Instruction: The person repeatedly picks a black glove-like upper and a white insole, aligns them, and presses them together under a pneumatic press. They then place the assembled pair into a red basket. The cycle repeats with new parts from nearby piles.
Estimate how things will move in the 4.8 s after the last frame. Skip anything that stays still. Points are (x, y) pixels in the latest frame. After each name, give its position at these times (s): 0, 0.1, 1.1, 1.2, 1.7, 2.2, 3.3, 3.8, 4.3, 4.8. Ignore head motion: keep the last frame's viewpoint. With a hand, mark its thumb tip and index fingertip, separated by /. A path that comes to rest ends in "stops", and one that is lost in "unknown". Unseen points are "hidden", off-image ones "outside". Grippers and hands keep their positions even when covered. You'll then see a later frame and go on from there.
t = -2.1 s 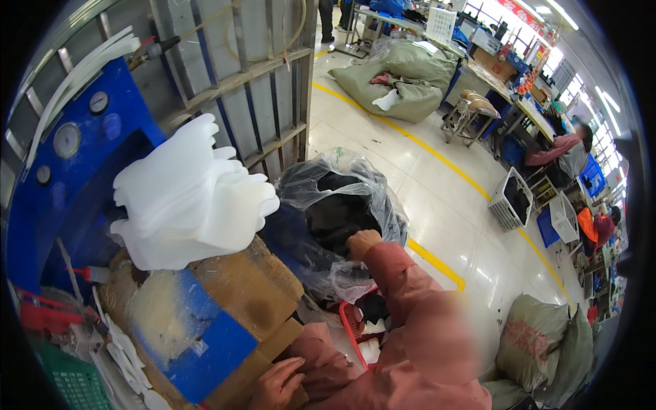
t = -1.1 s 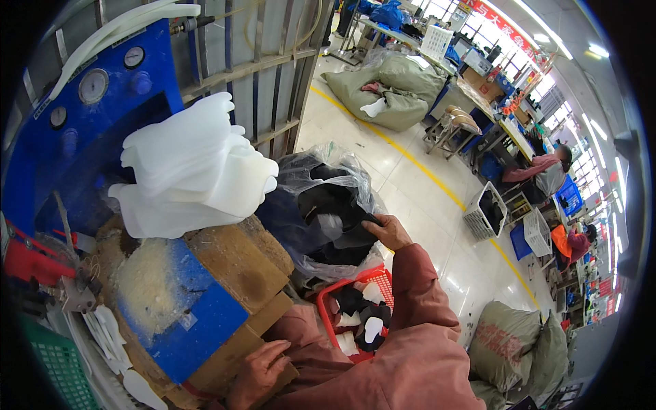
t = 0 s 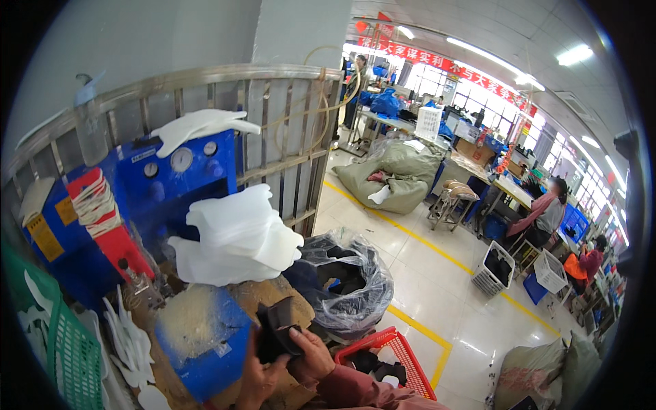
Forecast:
black fabric upper: (278, 328) (267, 336) (240, 348) (234, 346) (234, 353) (228, 352) (218, 339) (218, 327) (192, 321) (196, 314)
left hand: (286, 353)/(257, 323) (261, 351)/(244, 328) (228, 363)/(227, 355) (210, 363)/(209, 360) (215, 358)/(210, 352) (240, 369)/(235, 360) (243, 371)/(239, 357) (242, 365)/(237, 352) (214, 354)/(213, 342) (212, 343)/(211, 327)
right hand: (293, 331)/(278, 329) (286, 334)/(271, 332) (265, 344)/(249, 343) (268, 343)/(252, 342) (317, 322)/(301, 325) (254, 347)/(236, 352) (235, 314)/(203, 324) (225, 305)/(203, 317) (207, 289)/(172, 294) (211, 276)/(173, 277)

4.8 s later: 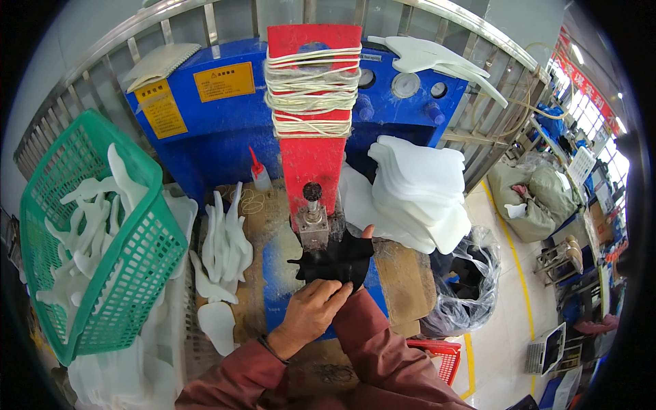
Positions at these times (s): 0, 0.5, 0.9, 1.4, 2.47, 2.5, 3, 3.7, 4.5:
black fabric upper: (336, 260) (308, 263) (316, 280) (332, 285) (358, 278) (357, 278) (347, 272) (332, 284) (331, 293)
left hand: (338, 300)/(350, 284) (317, 306)/(327, 293) (326, 330)/(337, 318) (339, 340)/(353, 323) (344, 315)/(350, 300) (337, 310)/(344, 296) (325, 306)/(335, 294) (307, 327)/(313, 316) (232, 325)/(232, 316)
right hand: (372, 224)/(326, 206) (344, 229)/(298, 222) (346, 250)/(300, 250) (365, 257)/(312, 257) (393, 252)/(343, 242) (391, 251)/(340, 242) (385, 241)/(335, 226) (368, 252)/(322, 244) (361, 265)/(313, 268)

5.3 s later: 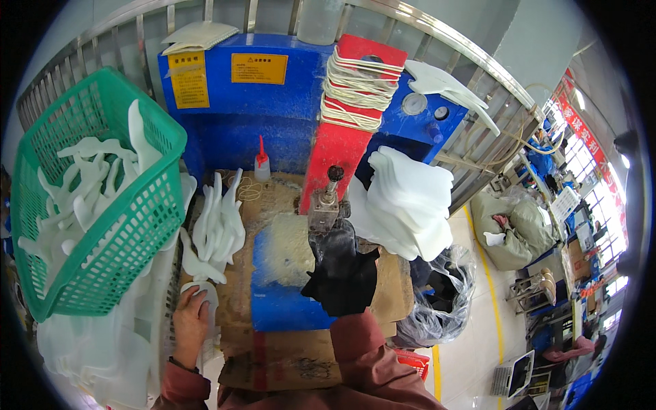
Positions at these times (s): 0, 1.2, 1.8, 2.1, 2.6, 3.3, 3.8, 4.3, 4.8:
black fabric upper: (340, 272) (352, 282) (333, 287) (322, 276) (306, 259) (327, 282) (342, 306) (340, 308) (337, 309)
white foam insole: (205, 301) (203, 305) (206, 306) (207, 312) (209, 293) (314, 310) (348, 304) (346, 306) (341, 307)
left hand: (204, 305)/(204, 294) (193, 297)/(190, 284) (192, 293)/(190, 280) (189, 292)/(190, 288) (177, 302)/(178, 296) (263, 290)/(264, 283) (309, 277)/(306, 273) (310, 276)/(306, 272) (311, 274)/(308, 268)
right hand: (347, 258)/(332, 238) (383, 264)/(353, 259) (373, 267)/(328, 254) (362, 251)/(315, 239) (344, 229)/(298, 220) (352, 263)/(308, 258) (354, 285)/(316, 281) (350, 290)/(315, 286) (349, 291)/(316, 287)

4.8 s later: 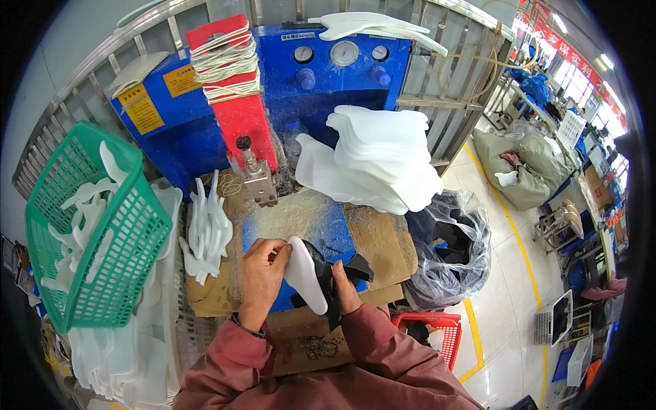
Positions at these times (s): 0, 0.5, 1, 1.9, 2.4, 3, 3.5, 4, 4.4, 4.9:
black fabric upper: (327, 280) (331, 280) (335, 281) (355, 292) (344, 290) (341, 282) (359, 286) (387, 289) (380, 288) (391, 306)
white foam insole: (304, 274) (307, 273) (305, 272) (328, 266) (319, 266) (314, 257) (335, 256) (351, 257) (369, 265) (368, 273)
left hand: (288, 249)/(284, 243) (305, 265)/(305, 250) (311, 267)/(307, 251) (301, 267)/(298, 265) (294, 261)/(291, 263) (280, 251)/(276, 250) (301, 249)/(295, 237) (308, 254)/(306, 239) (316, 249)/(304, 220) (388, 318)/(369, 262)
right hand: (334, 259)/(304, 262) (331, 261)/(306, 262) (323, 268)/(304, 258) (371, 253)/(326, 249) (355, 256)/(316, 257) (351, 254)/(321, 261) (372, 253)/(347, 250) (401, 258)/(385, 258) (394, 264)/(359, 259) (369, 289)/(347, 266)

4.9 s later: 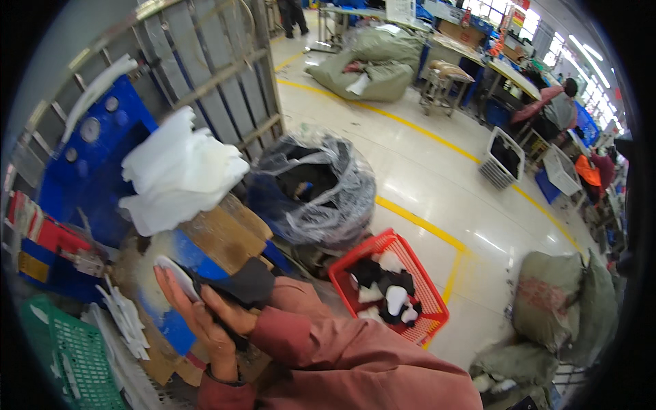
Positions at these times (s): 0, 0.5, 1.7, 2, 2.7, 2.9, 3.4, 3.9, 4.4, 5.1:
black fabric upper: (228, 289) (320, 291) hidden hidden hidden hidden hidden hidden hidden hidden
white foam insole: (177, 277) (300, 266) hidden hidden hidden hidden hidden hidden hidden hidden
black fabric upper: hidden hidden (324, 196) (318, 173) (267, 204) (238, 216) (194, 265) (194, 273) (191, 287) (181, 295)
left hand: (194, 306)/(165, 269) (286, 315)/(281, 284) (253, 315)/(254, 303) (257, 314)/(258, 302) (225, 296)/(227, 282) (251, 298)/(250, 275) (199, 287)/(196, 267) (166, 290)/(174, 292) (182, 306)/(171, 287) (192, 319)/(187, 305)
right hand: (195, 287)/(183, 278) (321, 252)/(305, 259) (335, 186)/(332, 185) (341, 165)/(338, 161) (302, 191)/(294, 183) (274, 207)/(272, 200) (218, 284)/(208, 277) (236, 274)/(231, 267) (196, 291)/(189, 288) (198, 284)/(187, 285)

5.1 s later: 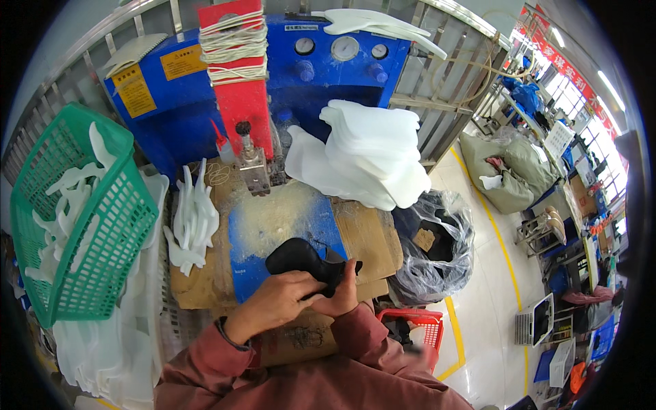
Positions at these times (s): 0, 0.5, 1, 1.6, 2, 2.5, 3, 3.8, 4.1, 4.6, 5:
black fabric upper: (311, 265) (299, 236) (284, 220) (291, 210) (292, 207) (263, 219) (277, 241) (311, 232) (315, 229) (288, 224) (305, 229)
left hand: (317, 298)/(323, 284) (314, 281)/(316, 270) (300, 262)/(303, 248) (304, 256)/(307, 239) (304, 250)/(308, 236) (277, 266)/(283, 250) (293, 293)/(301, 277) (299, 289)/(302, 272) (297, 289)/(300, 272) (279, 288)/(283, 272) (242, 272)/(243, 259)
right hand: (334, 267)/(308, 254) (338, 225)/(291, 214) (326, 197)/(280, 191) (322, 188)/(278, 180) (320, 179)/(271, 172) (296, 192)/(254, 192) (306, 215)/(265, 217) (347, 210)/(297, 201) (352, 205)/(303, 191) (321, 189)/(279, 180) (339, 198)/(295, 188)

